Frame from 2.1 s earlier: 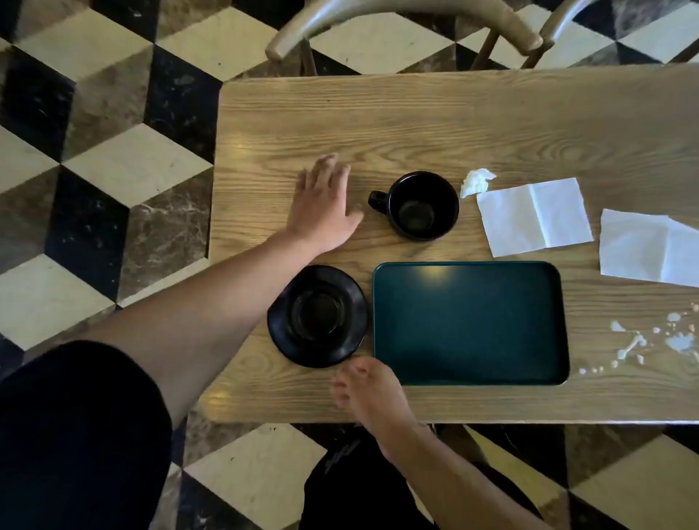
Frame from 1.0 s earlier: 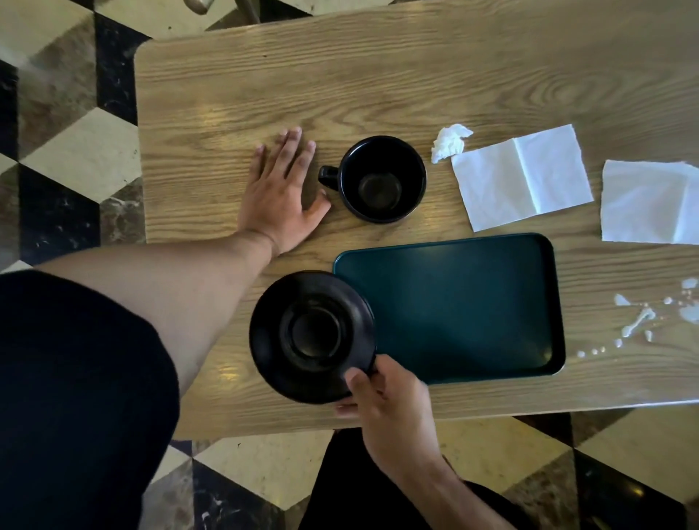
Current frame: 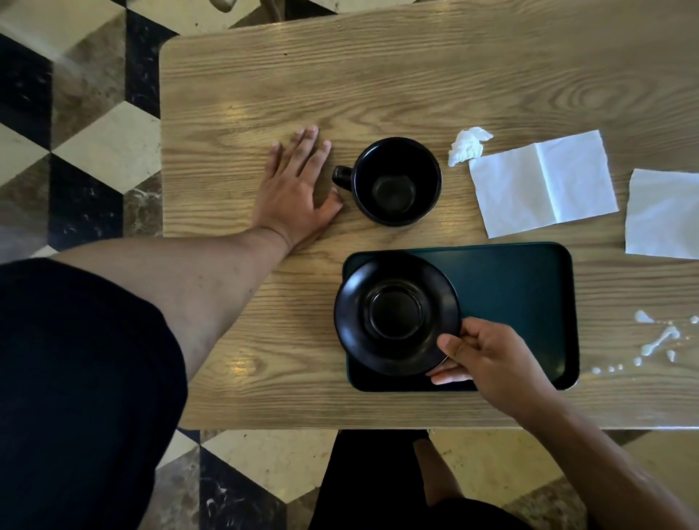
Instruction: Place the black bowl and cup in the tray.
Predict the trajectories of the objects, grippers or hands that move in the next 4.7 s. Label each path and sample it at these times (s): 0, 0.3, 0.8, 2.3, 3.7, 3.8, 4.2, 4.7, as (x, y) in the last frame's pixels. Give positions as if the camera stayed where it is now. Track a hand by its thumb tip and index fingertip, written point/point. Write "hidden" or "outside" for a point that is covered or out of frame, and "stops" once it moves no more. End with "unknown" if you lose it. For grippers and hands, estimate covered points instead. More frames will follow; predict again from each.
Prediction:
shallow black bowl: (396, 314) (398, 326) (398, 340) stops
black cup: (396, 181) (396, 181) (396, 181) (406, 181) (500, 286) (498, 285) (489, 277) (489, 275)
right hand: (444, 339)/(437, 349) (445, 346)/(452, 364) (445, 357)/(462, 379) (436, 201)/(420, 179) (532, 310)/(534, 275) (529, 305)/(530, 269) (524, 296)/(517, 265) (524, 294)/(514, 267)

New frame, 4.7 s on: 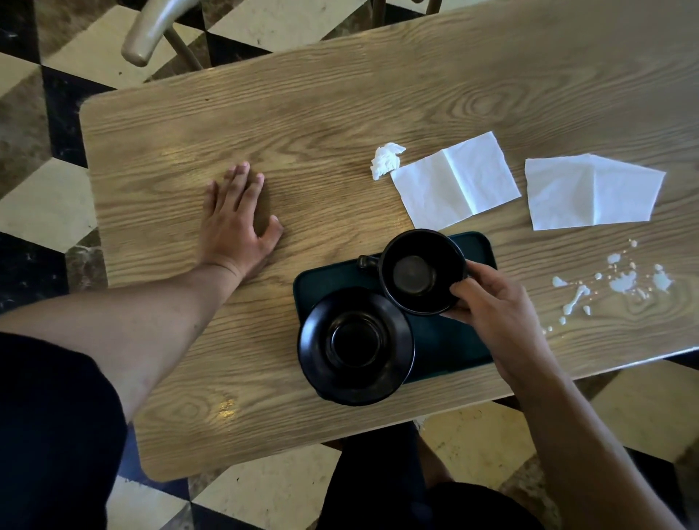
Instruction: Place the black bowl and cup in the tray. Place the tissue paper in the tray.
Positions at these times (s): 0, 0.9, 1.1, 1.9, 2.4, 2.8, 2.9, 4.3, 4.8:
white tissue sheet: (455, 182) (450, 184) (461, 192) (539, 393) (489, 376) (488, 369) stops
white tissue sheet: (593, 191) (593, 191) (593, 191) (593, 191) (593, 191) (593, 191) (593, 191) (590, 187) (567, 210)
left hand: (273, 215)/(253, 176) (271, 215)/(250, 179) (268, 238)/(248, 206) (272, 320)/(248, 293) stops
right hand: (455, 281)/(442, 260) (470, 197)/(471, 198) (490, 191)/(490, 191) (524, 326)/(524, 327) (480, 315)/(476, 309) (503, 323)/(496, 299) (494, 332)/(486, 310) (599, 212)/(592, 207) (600, 220)/(608, 244)

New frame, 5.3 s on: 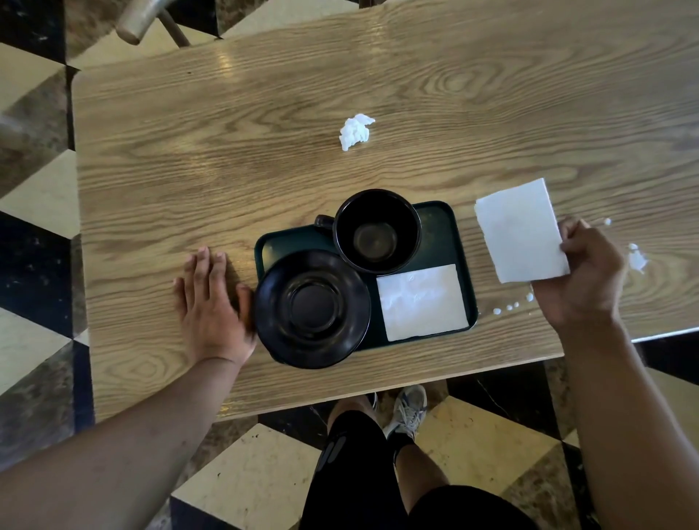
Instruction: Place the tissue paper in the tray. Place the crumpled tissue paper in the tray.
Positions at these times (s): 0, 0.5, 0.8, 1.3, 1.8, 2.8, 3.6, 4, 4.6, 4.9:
white tissue sheet: (521, 232) (421, 344) (424, 306) (425, 300) stops
crumpled white tissue: (355, 131) (355, 131) (355, 131) (355, 131) (355, 131) (355, 131) (385, 132) (443, 227) (426, 247) (426, 247)
left hand: (237, 282)/(214, 256) (236, 282)/(213, 256) (236, 283)/(212, 255) (237, 283)/(213, 255) (237, 283)/(213, 256) (243, 239)/(223, 218) (317, 176)/(303, 134) (396, 164)/(395, 118) (416, 174)/(436, 141) (416, 175)/(436, 141)
right hand: (556, 251)/(565, 250) (441, 320)/(450, 325) (450, 279)/(453, 267) (451, 285)/(453, 270) (479, 288)/(470, 283) (456, 182)/(446, 176) (393, 140)/(393, 127) (442, 239)/(449, 224) (457, 267)/(454, 255) (457, 273)/(448, 260)

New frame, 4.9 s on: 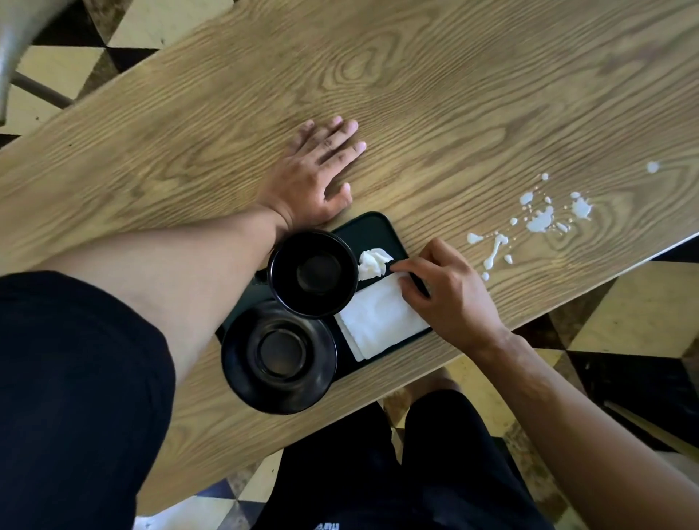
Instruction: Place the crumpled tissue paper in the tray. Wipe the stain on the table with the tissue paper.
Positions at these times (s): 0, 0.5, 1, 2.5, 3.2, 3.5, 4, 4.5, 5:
white tissue sheet: (381, 317) (383, 316) (583, 227) (601, 174) (568, 163) (570, 195) (612, 163) (534, 201) (505, 246)
left hand: (345, 182)/(355, 139) (345, 183)/(355, 139) (439, 138)/(440, 94) (486, 134)/(500, 92) stops
right hand: (410, 276)/(399, 265) (422, 287)/(417, 286) (622, 229)/(646, 219) (605, 185)/(605, 172) (588, 174)/(567, 168) (560, 226)/(557, 208) (615, 176)/(615, 163) (563, 205)/(552, 194) (515, 264)/(512, 249)

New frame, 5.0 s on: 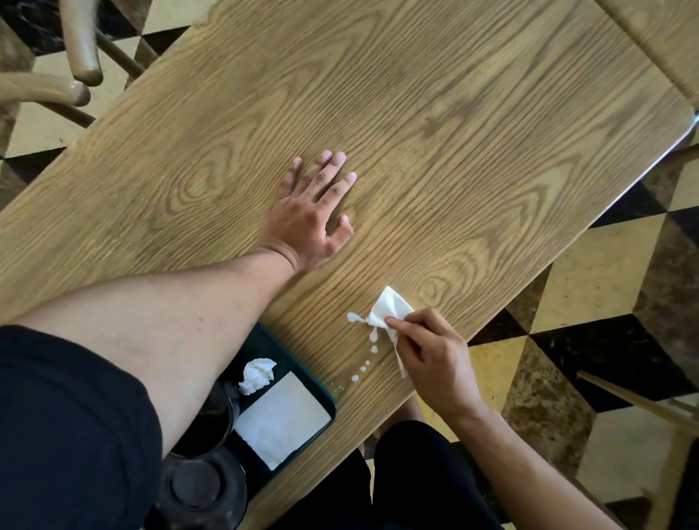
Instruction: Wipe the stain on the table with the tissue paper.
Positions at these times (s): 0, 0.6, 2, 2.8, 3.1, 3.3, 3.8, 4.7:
white tissue sheet: (390, 313) (436, 283) (393, 300) (377, 353) (396, 317) (436, 301) (468, 252) (431, 254)
right hand: (400, 332)/(393, 319) (451, 284)/(444, 274) (405, 295)/(411, 296) (385, 341)/(385, 345) (412, 316)/(410, 293) (462, 292)/(451, 278) (463, 245)/(485, 234) (434, 268)/(437, 277)

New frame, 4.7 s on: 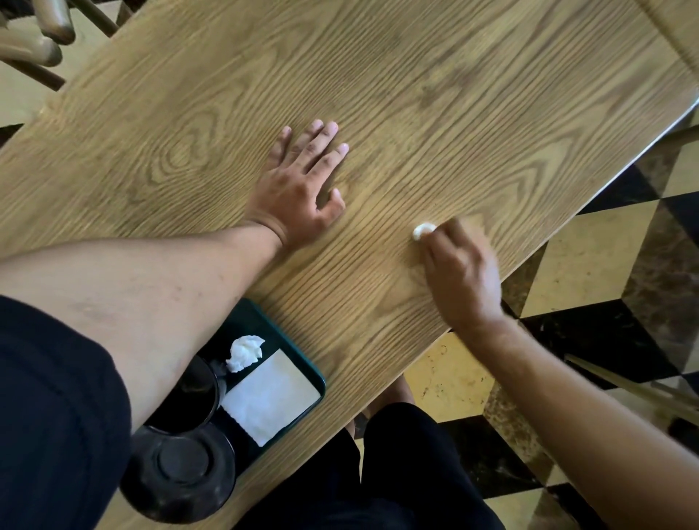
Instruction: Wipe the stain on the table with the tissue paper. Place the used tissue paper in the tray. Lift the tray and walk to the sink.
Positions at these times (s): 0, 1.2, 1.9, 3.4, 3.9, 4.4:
white tissue sheet: (424, 232) (480, 203) (355, 308) (235, 319) stops
left hand: (335, 187)/(337, 142) (333, 188)/(336, 144) (335, 190)/(337, 146) (91, 363)/(86, 330) (139, 511)/(121, 482) outside
right hand: (426, 245)/(428, 255) (474, 220)/(474, 219) (361, 314)/(362, 308) (268, 316)/(255, 300) (331, 380)/(325, 351) (362, 428)/(354, 409)

